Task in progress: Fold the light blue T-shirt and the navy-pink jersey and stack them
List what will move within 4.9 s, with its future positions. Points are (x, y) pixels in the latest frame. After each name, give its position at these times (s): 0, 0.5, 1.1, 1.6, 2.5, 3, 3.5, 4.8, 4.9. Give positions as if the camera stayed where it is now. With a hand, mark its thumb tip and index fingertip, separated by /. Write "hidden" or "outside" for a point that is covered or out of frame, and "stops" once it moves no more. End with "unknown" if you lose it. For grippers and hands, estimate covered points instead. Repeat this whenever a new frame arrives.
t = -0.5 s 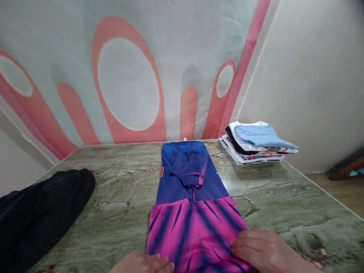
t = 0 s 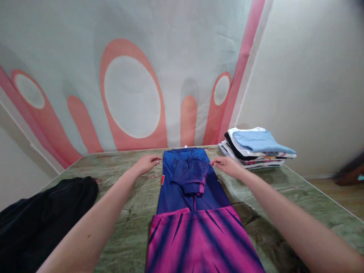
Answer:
navy and pink jersey: (192, 206) (191, 197) (190, 201) stops
left hand: (160, 162)/(158, 159) (166, 152)/(164, 155) (166, 154)/(169, 152) (161, 153)/(165, 152) (164, 152)/(164, 152) (166, 150)/(164, 152) (173, 147)/(174, 147) (190, 156)/(188, 157) (189, 156)/(188, 157)
right hand: (215, 164)/(211, 165) (199, 151)/(202, 151) (203, 152)/(199, 150) (182, 154)/(183, 153) (183, 158)/(181, 156) (182, 158)/(182, 154) (190, 151)/(187, 149) (207, 148)/(204, 147) (208, 148)/(205, 146)

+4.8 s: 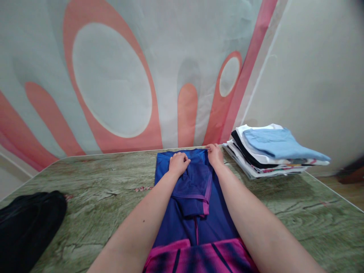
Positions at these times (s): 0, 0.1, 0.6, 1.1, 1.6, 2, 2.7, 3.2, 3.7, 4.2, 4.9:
left hand: (189, 161)/(187, 162) (189, 160)/(187, 162) (189, 161)/(187, 162) (189, 161)/(187, 162) (189, 161)/(187, 162) (189, 160)/(188, 160) (166, 157)/(168, 154) (163, 156)/(170, 151) (178, 158)/(175, 152) (167, 151)/(171, 147) (166, 158)/(170, 156)
right hand: (211, 150)/(206, 148) (211, 150)/(207, 148) (208, 150)/(206, 150) (205, 152)/(208, 154) (205, 149)/(204, 147) (202, 151)/(201, 147) (202, 152)/(197, 150) (205, 152)/(198, 149) (193, 157)/(192, 151) (195, 152)/(192, 146) (183, 160)/(179, 159)

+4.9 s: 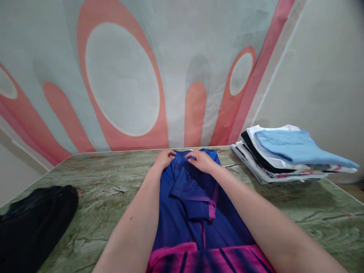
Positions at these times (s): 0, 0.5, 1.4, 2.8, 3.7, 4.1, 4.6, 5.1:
left hand: (173, 158)/(176, 156) (175, 158)/(176, 156) (188, 166)/(184, 167) (185, 171)/(189, 160) (187, 167)/(190, 164) (186, 161)/(188, 162) (180, 144)/(182, 144) (205, 226)/(204, 195)
right hand: (190, 160)/(186, 159) (186, 163)/(188, 163) (202, 202)/(196, 200) (207, 204)/(198, 196) (203, 206)/(195, 206) (203, 212)/(195, 214) (212, 195)/(205, 197) (212, 193)/(201, 187)

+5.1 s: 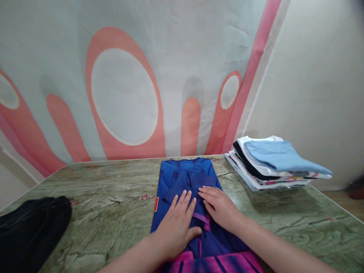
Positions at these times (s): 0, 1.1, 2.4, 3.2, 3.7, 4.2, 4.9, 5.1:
left hand: (201, 234)/(200, 203) (206, 255)/(208, 217) (179, 172)/(178, 161) (168, 164)/(167, 157) (167, 165)/(171, 160) (200, 184)/(202, 173) (208, 165)/(211, 157) (214, 170)/(215, 167)
right hand: (207, 201)/(197, 195) (178, 185)/(173, 175) (198, 166)/(196, 161) (216, 162)/(211, 158) (219, 163)/(212, 161) (230, 191)/(219, 189) (229, 195)/(222, 195) (231, 192)/(226, 194)

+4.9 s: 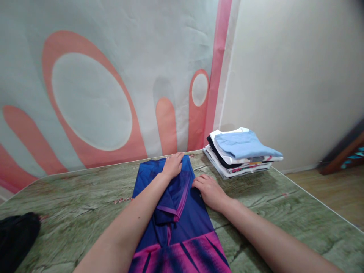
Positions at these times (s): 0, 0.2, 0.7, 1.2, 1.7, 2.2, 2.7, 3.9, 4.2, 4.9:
left hand: (183, 162)/(186, 154) (189, 166)/(191, 164) (187, 166)/(190, 162) (187, 166)/(190, 162) (187, 166)/(190, 162) (187, 166)/(190, 162) (187, 166)/(190, 162) (187, 168)/(190, 162) (166, 184)/(168, 186) (161, 255)/(160, 258)
right hand: (199, 188)/(193, 188) (201, 185)/(196, 188) (202, 187)/(193, 189) (202, 190)/(191, 191) (200, 192)/(193, 199) (199, 195)/(197, 204) (199, 197)/(198, 207) (198, 197)/(197, 206) stops

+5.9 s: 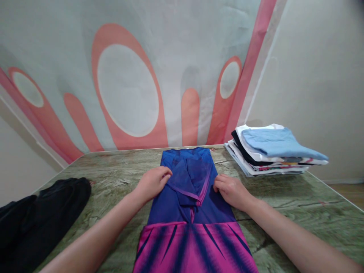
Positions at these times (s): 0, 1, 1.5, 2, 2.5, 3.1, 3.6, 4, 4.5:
left hand: (170, 177)/(173, 178) (192, 185)/(198, 184) (195, 182)/(197, 181) (190, 166)/(194, 166) (192, 184)/(191, 170) (190, 169)/(197, 165) (194, 177)/(198, 165) (195, 174)/(198, 166) (197, 182)/(198, 165)
right hand: (218, 186)/(217, 193) (210, 194)/(196, 192) (209, 196)/(194, 191) (208, 196)/(197, 197) (204, 172)/(198, 167) (200, 184)/(194, 191) (206, 184)/(199, 194) (203, 182)/(194, 186) (209, 170)/(203, 165)

